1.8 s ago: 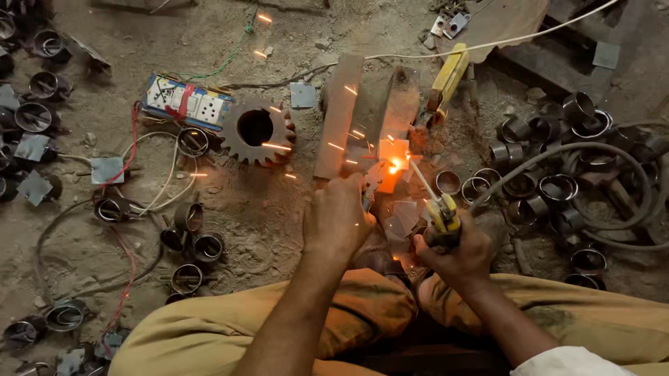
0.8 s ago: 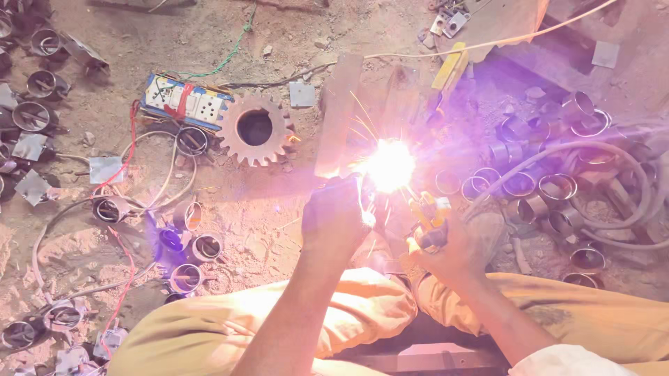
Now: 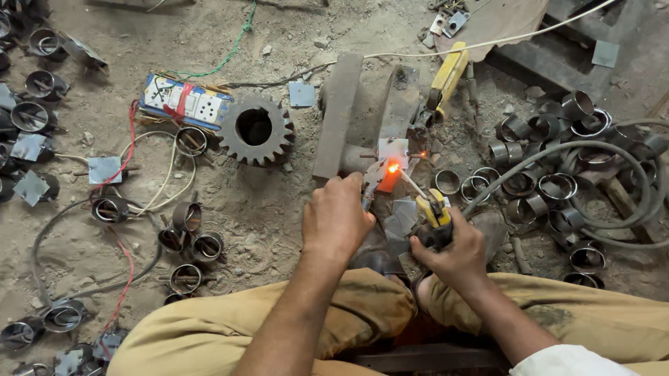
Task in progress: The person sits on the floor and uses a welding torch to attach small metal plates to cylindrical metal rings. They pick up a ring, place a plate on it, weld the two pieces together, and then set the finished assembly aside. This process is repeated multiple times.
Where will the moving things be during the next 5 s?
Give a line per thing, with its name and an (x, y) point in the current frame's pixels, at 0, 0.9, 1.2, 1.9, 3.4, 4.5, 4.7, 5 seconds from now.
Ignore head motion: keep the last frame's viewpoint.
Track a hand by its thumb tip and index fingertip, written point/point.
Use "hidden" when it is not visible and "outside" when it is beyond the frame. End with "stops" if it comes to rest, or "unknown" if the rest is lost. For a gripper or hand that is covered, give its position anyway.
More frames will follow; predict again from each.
yellow and black welding electrode holder: (436, 218) (451, 214) (451, 214) (444, 199) (422, 197) (435, 195) (431, 196) (425, 197)
left hand: (358, 207)/(356, 191) (363, 203)/(354, 192) (362, 209)/(354, 189) (362, 221)/(354, 196) stops
right hand: (413, 237)/(431, 219) (423, 235)/(442, 218) (422, 231)/(447, 207) (416, 223)/(436, 202) (398, 221)/(417, 209) (408, 217)/(427, 200) (406, 218)/(423, 200) (402, 220)/(420, 198)

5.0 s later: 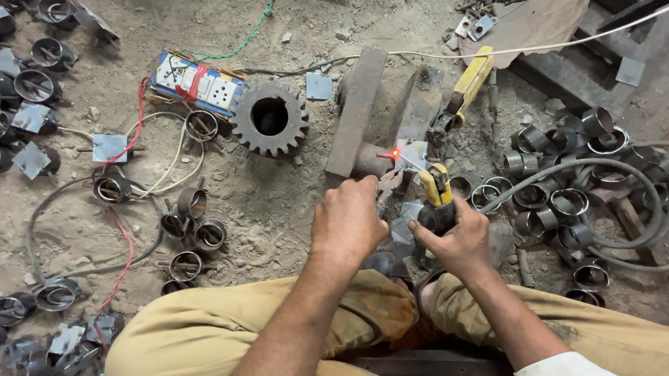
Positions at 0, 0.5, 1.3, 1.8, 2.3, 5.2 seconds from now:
yellow and black welding electrode holder: (437, 202) (438, 198) (495, 200) (567, 235) (547, 227) hidden
metal pliers: (386, 188) (386, 187) (385, 186) (381, 177) (364, 197) (173, 348)
metal ring with square plate attached: (410, 156) (412, 156) (415, 157) (435, 160) (441, 157) (138, 349)
left hand: (376, 219)/(371, 195) (375, 215)/(372, 197) (378, 218)/(371, 190) (392, 204)/(374, 184) (385, 195)/(380, 200) (147, 340)/(154, 346)
right hand: (412, 223)/(431, 202) (415, 221)/(433, 214) (460, 213)/(480, 200) (541, 236)/(548, 227) (529, 225)/(532, 219) unknown

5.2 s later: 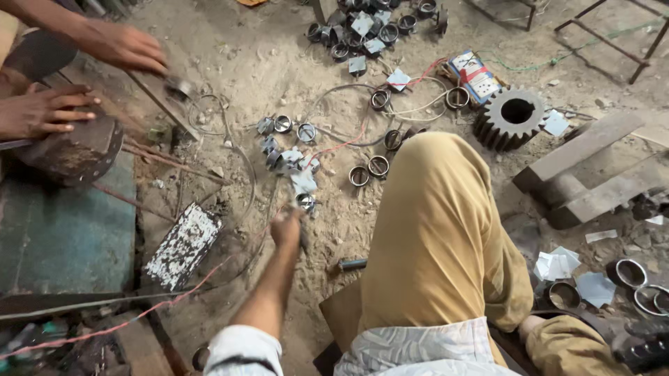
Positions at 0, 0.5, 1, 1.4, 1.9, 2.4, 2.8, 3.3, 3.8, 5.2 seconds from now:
yellow and black welding electrode holder: hidden hidden (635, 343) (656, 335) outside outside outside outside outside outside
metal pliers: (300, 228) (274, 184) (289, 250) hidden hidden hidden (362, 277) stops
left hand: (302, 206)/(295, 214) (279, 174)/(274, 184) (297, 260)/(290, 273) (342, 231)/(338, 228) (443, 169)/(442, 164) outside outside outside (647, 365)/(639, 341) outside

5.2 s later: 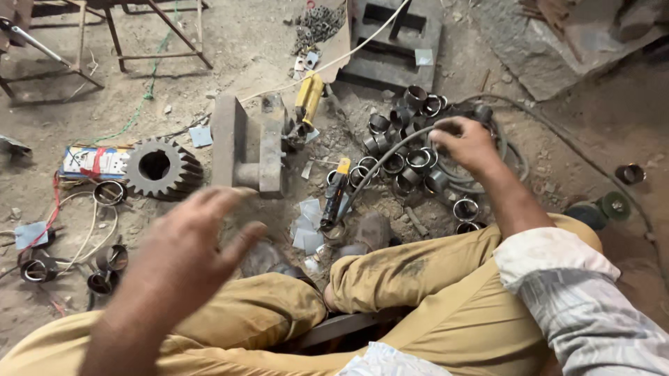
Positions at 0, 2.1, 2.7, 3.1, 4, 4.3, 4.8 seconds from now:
metal ring with cross pin: hidden (95, 318) (234, 168) (311, 190) (302, 217) (311, 223) (308, 246)
thick grey welding cable: (444, 125) (390, 146) (428, 141) stops
left hand: (262, 237)/(247, 202) (106, 307)/(99, 304) (244, 196)/(235, 181) (303, 222)/(302, 213) (274, 223)/(301, 189) (279, 211)/(314, 206) (277, 217)/(312, 229)
right hand: (431, 134)/(432, 125) (390, 165)/(391, 147) (325, 168)/(309, 148) (330, 199)/(319, 172) (332, 239)/(329, 207) (328, 256)/(328, 194) (337, 241)/(331, 208)

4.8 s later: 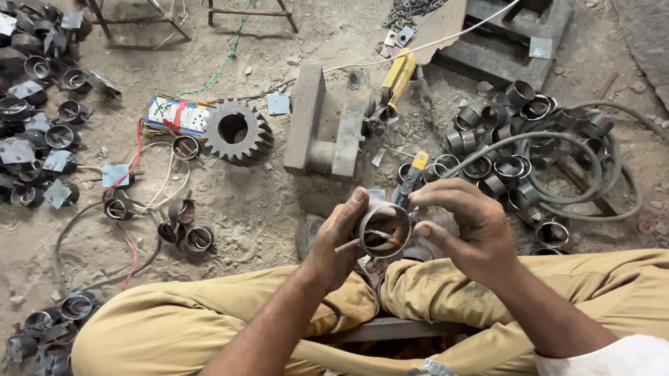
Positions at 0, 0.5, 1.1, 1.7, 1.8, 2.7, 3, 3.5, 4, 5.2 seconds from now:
metal ring with cross pin: (384, 230) (405, 232) (382, 211) (402, 219) (400, 222) (398, 208) (403, 207) (412, 212) (407, 221) (387, 218)
left hand: (355, 192)/(388, 212) (396, 242)/(415, 210) (354, 192)/(409, 193) (393, 210)/(410, 203) (395, 211)/(410, 209) (397, 216)/(400, 214) (402, 223)/(402, 212) (398, 224)/(398, 209) stops
right hand: (417, 232)/(418, 195) (436, 220)/(435, 193) (444, 210)/(444, 184) (407, 261)/(416, 176) (409, 259)/(403, 193) (429, 240)/(429, 178) (433, 246)/(430, 182) (433, 259)/(434, 185) (446, 256)/(427, 199) (455, 216)/(414, 217)

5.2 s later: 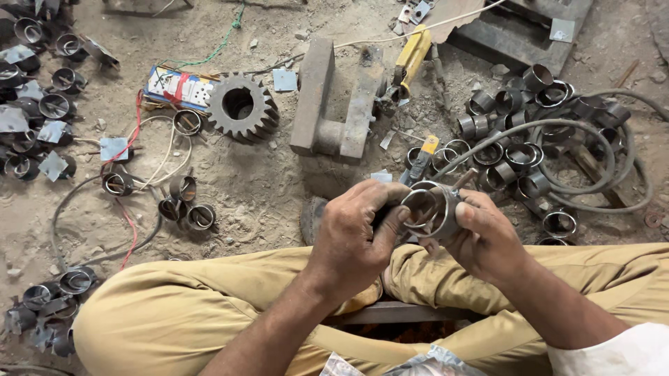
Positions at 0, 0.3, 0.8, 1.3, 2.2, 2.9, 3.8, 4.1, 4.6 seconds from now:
metal ring with cross pin: (432, 210) (431, 212) (420, 209) (394, 191) (333, 127) (341, 139) stops
small square metal plate: hidden hidden hidden hidden hidden hidden (377, 204) (382, 185) (363, 127)
left hand: (404, 210)/(406, 196) (407, 212)/(408, 199) (394, 205)/(397, 196) (337, 167)/(346, 151) (273, 158)/(272, 143) (297, 170)/(300, 159) (309, 180)/(310, 167) (303, 178)/(306, 166) (295, 175)/(297, 162)
right hand: (467, 207)/(421, 206) (471, 203)/(420, 206) (423, 236)/(423, 183) (410, 208)/(417, 165) (358, 142)/(377, 96) (371, 214)/(374, 217) (378, 218)/(378, 220) (388, 194)/(383, 190) (366, 148)/(368, 132)

